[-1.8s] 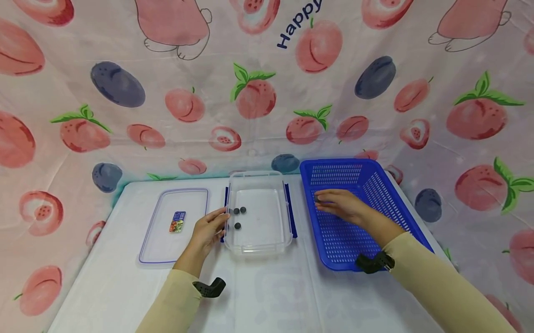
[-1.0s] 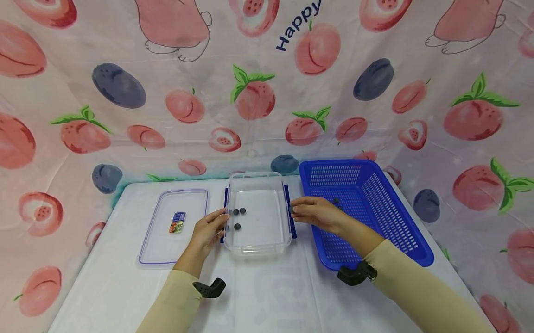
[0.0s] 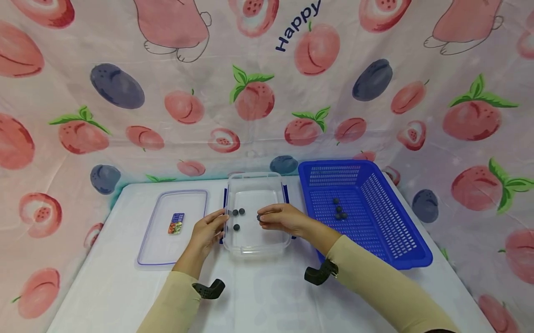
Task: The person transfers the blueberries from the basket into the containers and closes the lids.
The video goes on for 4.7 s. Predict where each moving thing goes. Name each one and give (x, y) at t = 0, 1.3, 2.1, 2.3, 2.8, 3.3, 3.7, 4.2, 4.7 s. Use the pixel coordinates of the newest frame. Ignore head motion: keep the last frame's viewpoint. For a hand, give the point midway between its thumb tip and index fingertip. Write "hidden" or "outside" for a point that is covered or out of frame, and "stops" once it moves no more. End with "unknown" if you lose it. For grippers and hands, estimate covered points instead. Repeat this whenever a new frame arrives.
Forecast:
blueberry: (259, 217) (250, 218) (250, 218) (242, 222) stops
right hand: (262, 216) (251, 216) (251, 218) (251, 214) (293, 174) (338, 184) (338, 195) stops

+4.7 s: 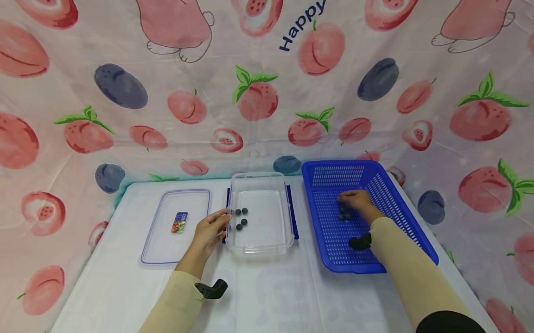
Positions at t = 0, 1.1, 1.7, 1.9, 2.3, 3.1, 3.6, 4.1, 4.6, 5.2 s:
blueberry: (340, 201) (334, 199) (319, 203) (312, 204) (296, 209) (265, 212) (254, 214) (254, 218) (254, 221) (245, 228)
right hand: (341, 197) (335, 194) (319, 199) (313, 202) (297, 207) (266, 212) (255, 215) (255, 219) (256, 220) (255, 213)

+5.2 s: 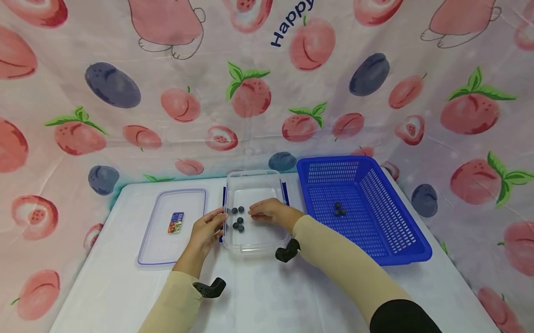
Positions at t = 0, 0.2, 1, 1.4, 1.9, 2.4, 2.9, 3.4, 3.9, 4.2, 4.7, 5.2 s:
blueberry: (337, 204) (337, 204) (337, 204) (337, 204) (337, 204) (336, 206) (335, 206) (337, 204) (340, 200) (337, 196) (328, 194) (319, 193)
right hand: (251, 210) (251, 204) (307, 177) (334, 184) (341, 198) (337, 204) (335, 205) (338, 200) (341, 196) (338, 193) (329, 191) (321, 191)

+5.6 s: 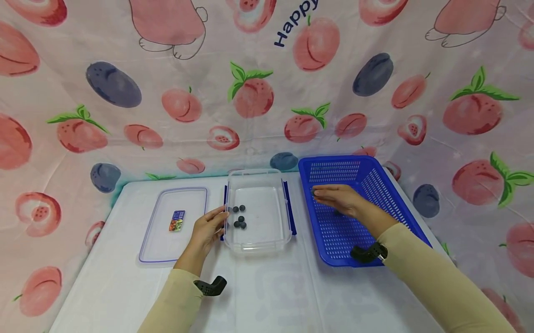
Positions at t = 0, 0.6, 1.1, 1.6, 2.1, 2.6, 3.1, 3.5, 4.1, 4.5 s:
blueberry: (314, 193) (296, 197) (275, 202) (265, 205) (256, 206) (253, 210) (253, 215) (246, 220) stops
right hand: (318, 191) (299, 195) (280, 200) (267, 204) (258, 206) (254, 209) (255, 215) (254, 214) (290, 187) (337, 189)

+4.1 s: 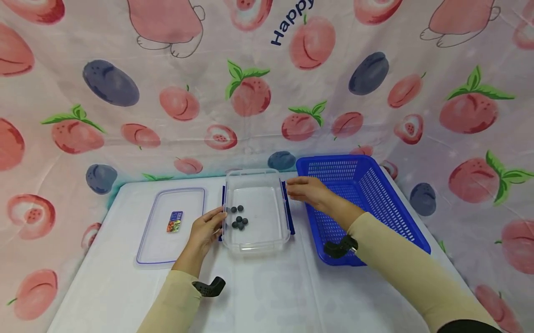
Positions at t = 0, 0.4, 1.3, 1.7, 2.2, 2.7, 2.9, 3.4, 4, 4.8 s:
blueberry: (342, 210) (342, 210) (342, 210) (341, 210) (341, 210) (340, 203) (340, 200) (337, 195) (327, 194) (302, 193)
right hand: (289, 186) (335, 187) (343, 203) (341, 206) (341, 207) (342, 199) (342, 196) (340, 193) (328, 191) (305, 192)

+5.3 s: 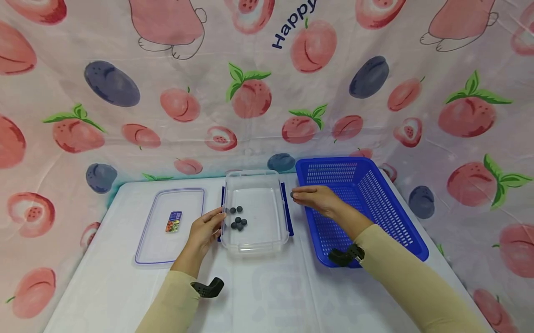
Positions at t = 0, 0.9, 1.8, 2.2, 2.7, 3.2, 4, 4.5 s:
blueberry: (292, 194) (270, 200) (253, 205) (249, 209) (244, 204) stops
right hand: (296, 193) (273, 199) (255, 204) (253, 206) (253, 206) (284, 184) (335, 201) (334, 210)

